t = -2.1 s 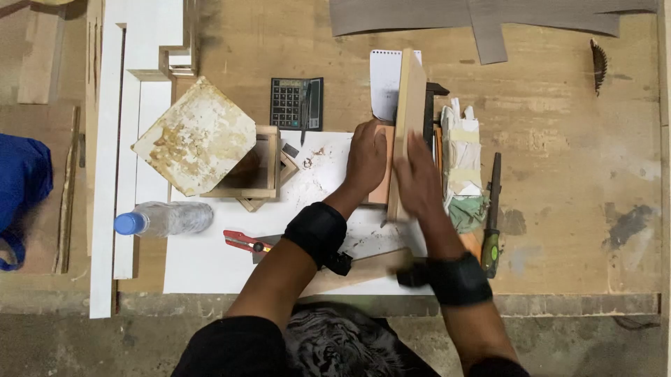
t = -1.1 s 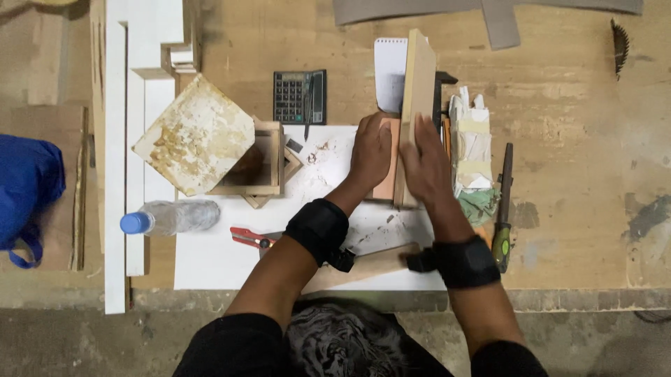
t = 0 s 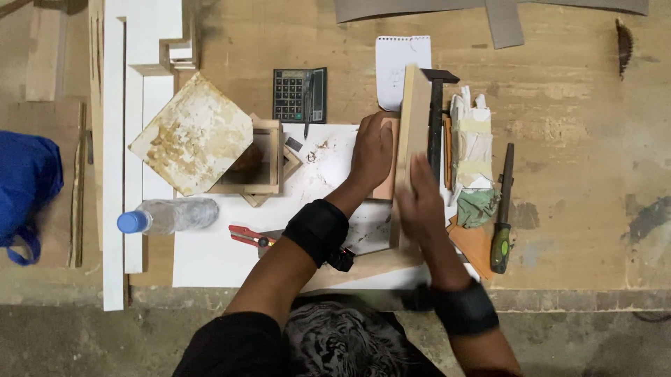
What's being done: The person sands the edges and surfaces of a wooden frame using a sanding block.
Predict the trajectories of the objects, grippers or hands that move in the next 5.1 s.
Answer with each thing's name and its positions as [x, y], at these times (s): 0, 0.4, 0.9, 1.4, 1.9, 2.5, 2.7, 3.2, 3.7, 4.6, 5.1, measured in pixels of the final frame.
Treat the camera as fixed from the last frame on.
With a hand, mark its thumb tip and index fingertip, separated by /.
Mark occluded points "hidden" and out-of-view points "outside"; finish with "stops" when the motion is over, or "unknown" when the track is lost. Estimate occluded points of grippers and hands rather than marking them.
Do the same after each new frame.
long wooden sanding block: [410, 155] [417, 101] [445, 105] [489, 151] [482, 155] [468, 159] [455, 163] [405, 171] [395, 130] [396, 163] [400, 139]
orange-brown wooden box frame: [387, 158] [390, 159] [387, 155] [367, 152] [380, 154] [388, 144] [389, 148] [377, 151] [370, 153] [373, 150] [377, 151]
left hand: [388, 124]/[386, 113] [387, 125]/[385, 113] [387, 124]/[381, 111] [361, 119]/[344, 106] [385, 138]/[359, 113] [402, 186]/[386, 151] [408, 193]/[386, 155] [373, 112]/[366, 93] [371, 114]/[375, 106] stops
right hand: [401, 186]/[417, 157] [409, 127]/[422, 99] [436, 131]/[451, 107] [481, 176]/[497, 150] [475, 182]/[490, 157] [463, 183]/[477, 158] [450, 187]/[465, 161] [392, 199]/[406, 167] [382, 156]/[400, 125] [384, 196]/[399, 163] [388, 168]/[405, 137]

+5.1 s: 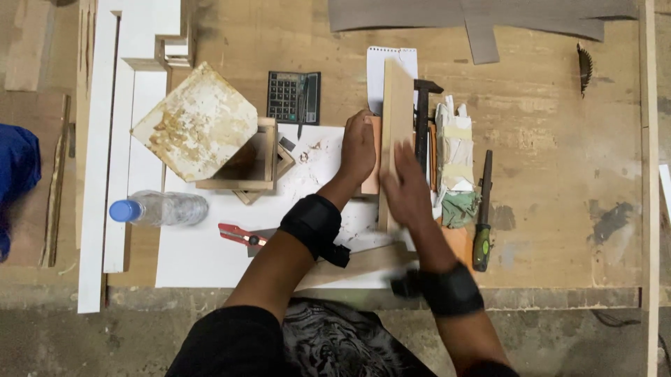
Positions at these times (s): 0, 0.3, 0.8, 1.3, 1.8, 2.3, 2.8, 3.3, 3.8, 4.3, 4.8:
long wooden sanding block: [395, 145] [396, 153] [393, 178] [397, 161] [401, 127] [402, 106] [403, 122] [397, 148] [403, 170] [405, 165] [411, 124]
left hand: [367, 120]/[372, 112] [370, 121]/[371, 112] [371, 119]/[376, 114] [371, 120]/[373, 112] [373, 119]/[374, 113] [375, 117]/[376, 113] [376, 117]/[378, 112] [377, 116]/[379, 112] [379, 120]/[380, 115] stops
right hand: [384, 172]/[400, 143] [384, 179]/[400, 151] [383, 208]/[397, 176] [385, 190]/[401, 160] [390, 155]/[405, 129] [395, 136]/[406, 109] [395, 149]/[406, 124] [390, 179]/[402, 151] [392, 196]/[405, 167] [398, 193]/[409, 164] [398, 151]/[413, 124]

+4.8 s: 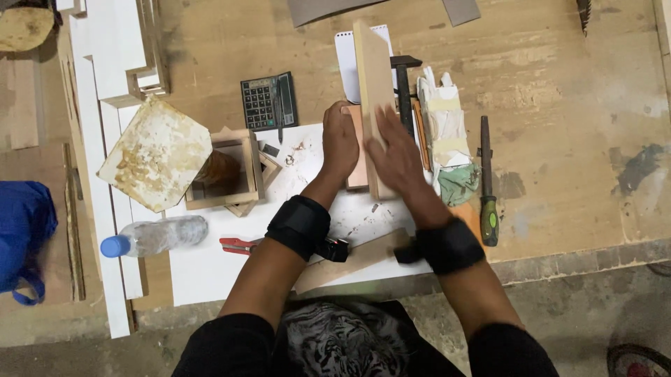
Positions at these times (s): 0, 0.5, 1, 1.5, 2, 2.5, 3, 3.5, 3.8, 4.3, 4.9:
long wooden sanding block: [376, 108] [374, 92] [377, 96] [373, 122] [372, 150] [374, 148] [376, 121] [377, 94] [377, 155] [375, 97] [380, 103]
right hand: [367, 139]/[380, 107] [365, 119]/[377, 85] [367, 130]/[381, 99] [370, 159]/[379, 129] [368, 187]/[378, 152] [373, 182]/[381, 148] [375, 154]/[383, 122] [373, 122]/[382, 92] [370, 189]/[382, 154] [369, 127]/[380, 94] [368, 131]/[386, 94]

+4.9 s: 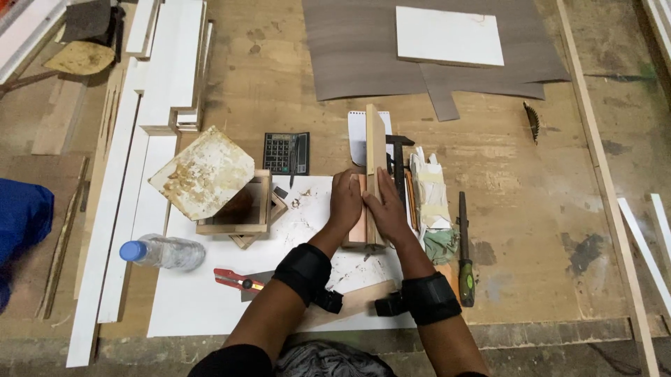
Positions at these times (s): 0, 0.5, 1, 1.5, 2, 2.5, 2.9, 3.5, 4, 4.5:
long wooden sanding block: [375, 174] [375, 187] [376, 189] [376, 190] [376, 184] [375, 178] [375, 176] [375, 178] [373, 207] [374, 179]
orange-brown wooden box frame: [358, 210] [358, 211] [357, 207] [357, 201] [357, 196] [356, 192] [355, 190] [355, 191] [352, 201] [353, 203]
left hand: [354, 178]/[354, 170] [355, 175]/[357, 172] [356, 172]/[359, 170] [355, 167]/[358, 164] [355, 162]/[356, 158] [354, 158]/[355, 154] [354, 154]/[355, 151] [353, 156]/[354, 151] [351, 167]/[355, 165] [350, 169]/[351, 163]
right hand: [365, 193]/[380, 168] [363, 209]/[379, 181] [362, 213]/[377, 186] [362, 212]/[378, 187] [360, 207]/[376, 179] [358, 202]/[376, 172] [357, 199]/[375, 169] [358, 202]/[376, 171] [357, 231]/[373, 199] [360, 197]/[375, 171]

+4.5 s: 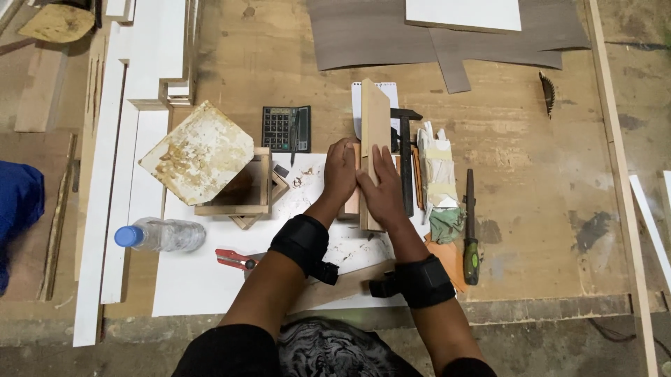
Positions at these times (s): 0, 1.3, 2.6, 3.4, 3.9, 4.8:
long wooden sanding block: [374, 154] [372, 175] [376, 187] [375, 180] [375, 151] [375, 177]
right hand: [360, 172]/[376, 146] [358, 194]/[372, 165] [360, 204]/[376, 176] [360, 197]/[375, 170] [359, 164]/[374, 138] [362, 197]/[376, 170]

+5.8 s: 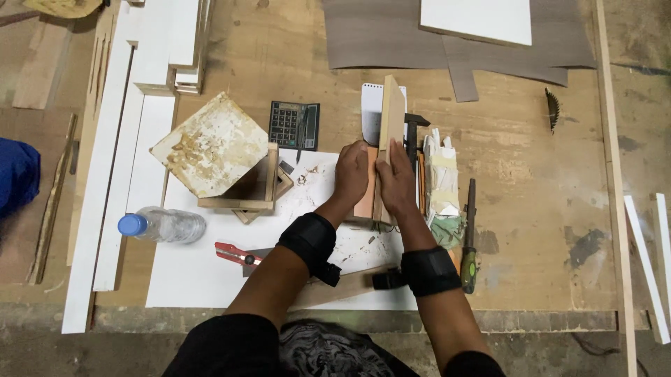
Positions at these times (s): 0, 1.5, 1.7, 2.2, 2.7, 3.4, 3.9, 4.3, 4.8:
long wooden sanding block: [389, 149] [385, 195] [390, 163] [385, 191] [385, 198] [385, 189] [381, 189] [389, 145] [389, 142]
right hand: [382, 160]/[394, 139] [372, 215]/[385, 189] [378, 176]/[391, 153] [374, 211]/[387, 186] [375, 214]/[387, 187] [376, 207]/[388, 181] [375, 208]/[386, 182] [382, 163]/[391, 141] [383, 154]/[392, 135]

